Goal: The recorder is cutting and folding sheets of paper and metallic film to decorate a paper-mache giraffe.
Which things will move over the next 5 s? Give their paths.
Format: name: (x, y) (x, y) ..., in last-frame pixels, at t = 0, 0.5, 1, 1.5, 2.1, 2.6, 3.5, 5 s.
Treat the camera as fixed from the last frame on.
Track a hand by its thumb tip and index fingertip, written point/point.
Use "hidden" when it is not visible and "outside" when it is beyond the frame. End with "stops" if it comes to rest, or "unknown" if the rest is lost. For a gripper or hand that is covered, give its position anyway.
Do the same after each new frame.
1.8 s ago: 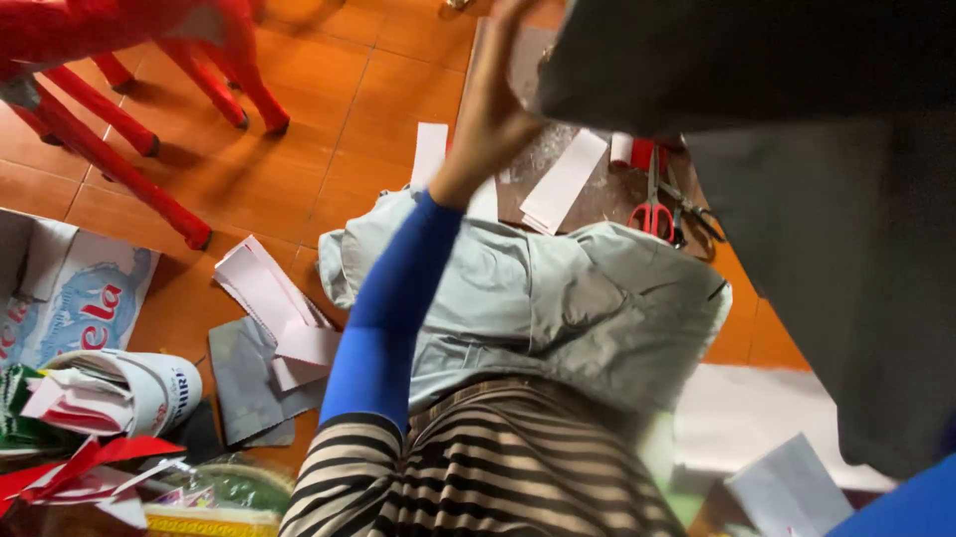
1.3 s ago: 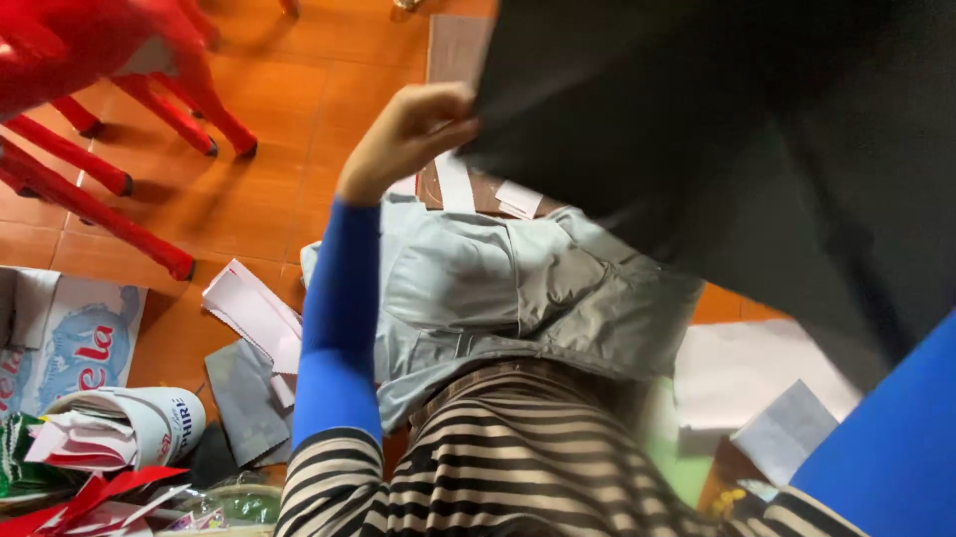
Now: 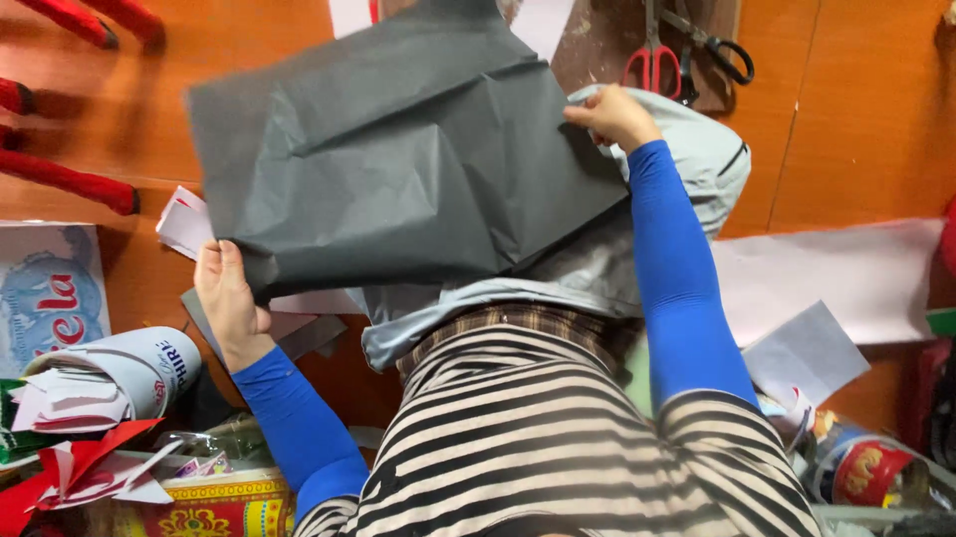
black paper sheet: (403, 164) (402, 92) outside outside (478, 7) (471, 8) outside (474, 10)
left hand: (224, 238)/(238, 240) (141, 96)/(131, 138) (268, 49)/(265, 67) (337, 87)/(331, 106) (333, 106)/(328, 121) (326, 104)/(329, 125) (498, 67)/(488, 21) (491, 86)/(479, 34)
right hand: (572, 111)/(582, 124) outside (716, 5)/(714, 22) (642, 86)/(648, 96) (626, 99)/(638, 103) (627, 94)/(636, 100) (628, 84)/(642, 89) (469, 64)/(459, 27)

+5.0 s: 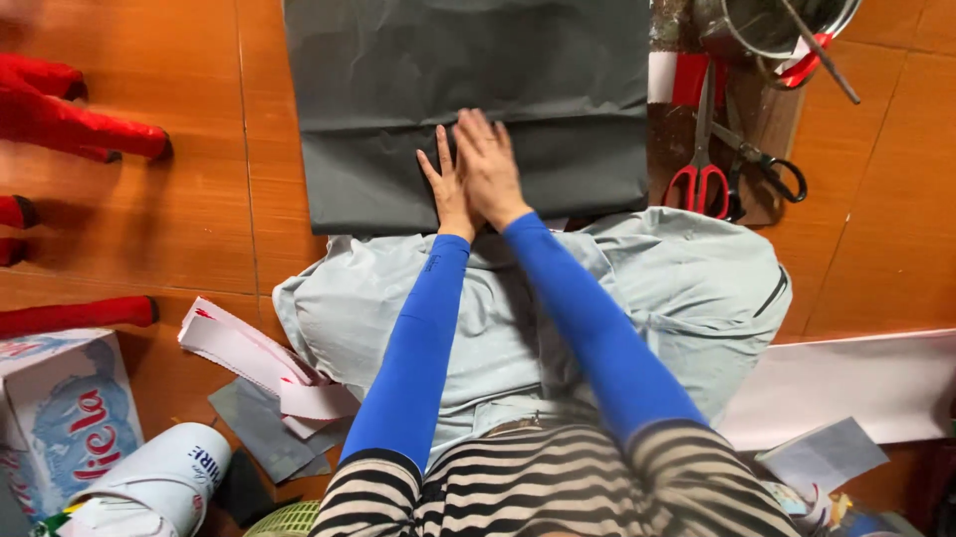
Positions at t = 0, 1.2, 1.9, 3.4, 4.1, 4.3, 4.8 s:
black paper sheet: (472, 104) (496, 139) (515, 157) (486, 137) (485, 163) stops
left hand: (489, 169)/(477, 125) (358, 174)/(328, 165) (361, 161)/(347, 167) (340, 197)/(334, 199) (343, 206)/(337, 227) (341, 203)/(336, 222) (350, 201)/(328, 199)
right hand: (468, 156)/(457, 123) (652, 142)/(653, 144) (686, 147)/(694, 148) (654, 154)/(655, 158) (626, 176)/(643, 186) (625, 172)/(643, 184) (617, 175)/(636, 181)

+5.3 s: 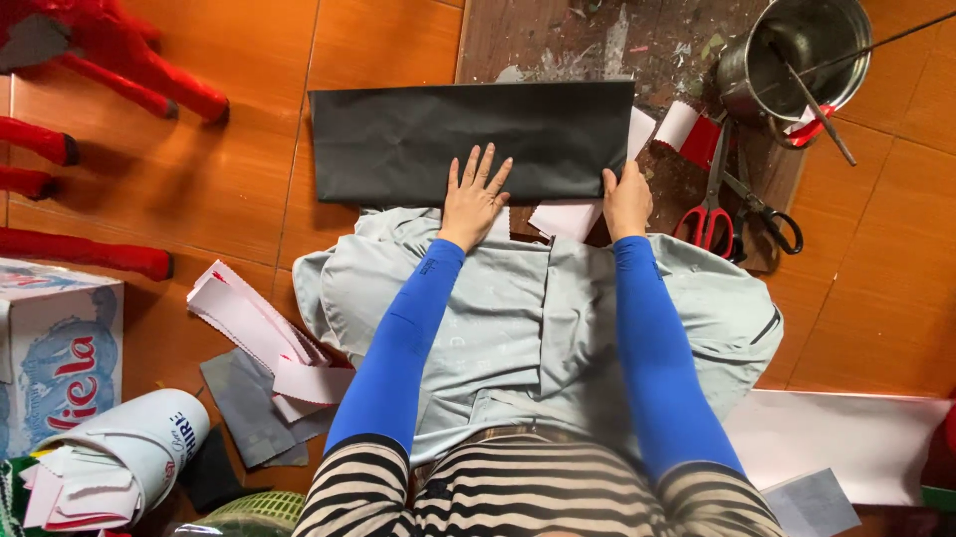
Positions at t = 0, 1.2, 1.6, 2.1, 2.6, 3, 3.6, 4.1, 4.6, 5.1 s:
black paper sheet: (471, 142) (464, 140) (445, 142) (445, 137) (446, 135) (451, 134) (450, 140) (456, 144) (447, 157) (419, 164)
left hand: (510, 194)/(511, 158) (492, 191)/(486, 150) (490, 191)/(479, 147) (491, 186)/(479, 142) (452, 164)/(443, 127) (325, 135)/(297, 113) (375, 122)/(358, 81) (447, 178)/(442, 169) (433, 217)/(442, 221) (448, 206)/(465, 205)
right hand: (606, 170)/(623, 174) (483, 154)/(479, 127) (537, 120)/(548, 79) (519, 135)/(531, 89) (540, 158)/(556, 120) (537, 163)/(553, 127) (540, 165)/(554, 126) (545, 166)/(568, 120) (584, 195)/(600, 184) (527, 203)/(527, 197)

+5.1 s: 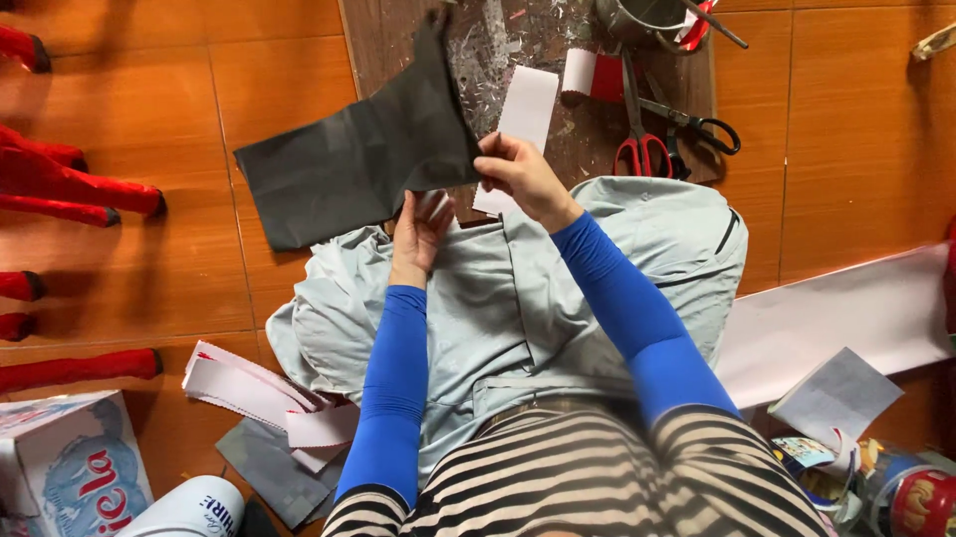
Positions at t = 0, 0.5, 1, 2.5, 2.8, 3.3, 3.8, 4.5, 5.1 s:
black paper sheet: (366, 157) (367, 152) (354, 161) (338, 170) (343, 170) (343, 176) (334, 188) (367, 172) (396, 144)
red-handled scissors: (636, 131) (636, 131) (623, 113) (405, 225) (401, 211) (395, 192) (389, 173) (455, 136) (434, 250)
wide white paper strip: (521, 127) (527, 138) (501, 120) stops
left hand: (409, 194)/(426, 190) (391, 197)/(394, 193) (386, 196)/(393, 191) (395, 190)/(400, 197) (391, 190)/(394, 192) (392, 191)/(395, 191) (391, 198)/(390, 192) (343, 206)/(354, 203) (381, 182)/(384, 175)
right hand: (479, 162)/(478, 157) (535, 166)/(561, 131) (615, 142)/(620, 119) (406, 225)/(411, 240) (407, 209)/(405, 225) (402, 192)/(403, 216) (387, 168)/(399, 191) (456, 157)/(461, 152) (441, 257)/(438, 274)

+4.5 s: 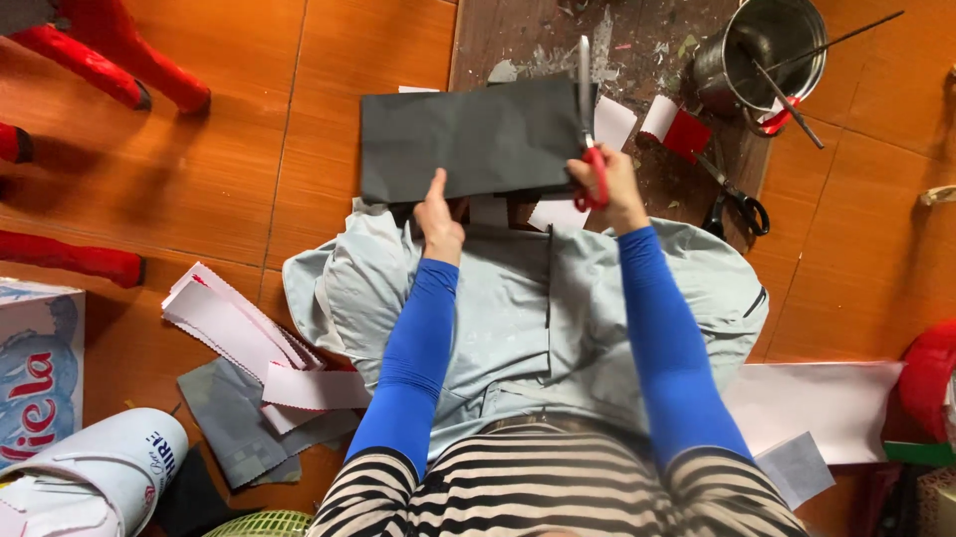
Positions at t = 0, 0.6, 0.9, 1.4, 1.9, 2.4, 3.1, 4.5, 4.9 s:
black paper sheet: (471, 142) (510, 125) (502, 127) (499, 132) (484, 133) (487, 129) (564, 144) (472, 175) (432, 162)
red-handled scissors: (589, 142) (537, 248) (516, 214) (509, 193) (507, 165) (511, 144) (623, 170) (648, 208) (677, 405)
left hand: (437, 167)/(442, 167) (484, 157)/(483, 150) (478, 162)/(478, 156) (479, 163)/(481, 162) (477, 165)/(473, 156) (481, 165)/(481, 161) (528, 207)/(530, 221) (460, 188)/(451, 166) (400, 215)/(394, 190)
right hand: (571, 161)/(576, 157) (534, 255)/(517, 270) (511, 218)/(499, 235) (506, 193)/(495, 212) (500, 163)/(499, 190) (499, 142)/(499, 164) (595, 185)/(609, 168) (602, 212)/(587, 196) (680, 419)/(601, 369)

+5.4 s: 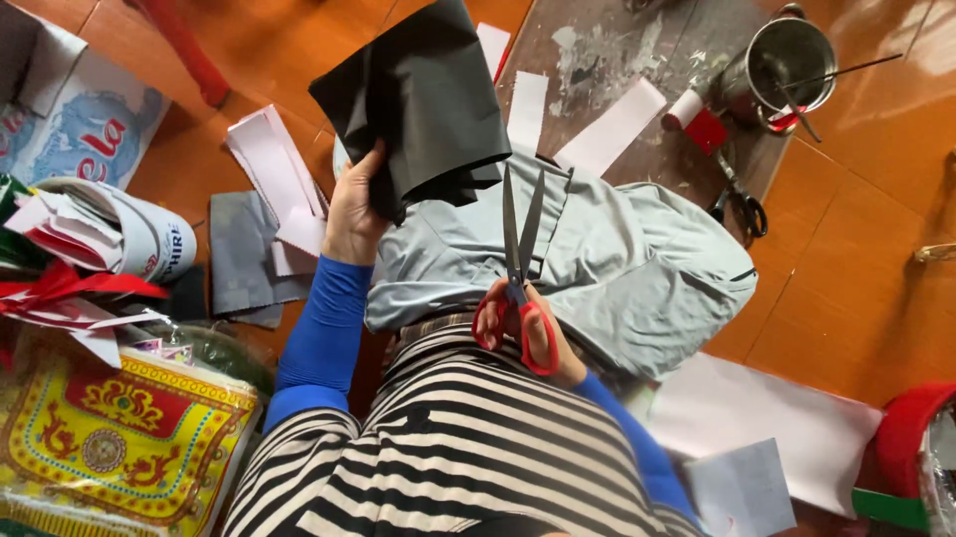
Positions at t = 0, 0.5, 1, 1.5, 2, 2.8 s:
black paper sheet: (418, 107) (442, 136) (470, 163) (494, 189) (494, 206) (428, 117)
red-handled scissors: (517, 283) (536, 280) (554, 282) (570, 283) (569, 278) (553, 300)
left hand: (377, 143)/(382, 127) (406, 166)/(406, 153) (433, 182)/(428, 166) (449, 195)/(447, 184) (455, 208)/(453, 196) (405, 147)/(414, 129)
right hand: (541, 318)/(488, 297) (576, 295)/(506, 279) (595, 306)/(524, 291) (604, 308)/(534, 286) (606, 300)/(544, 307) (579, 340)/(524, 300)

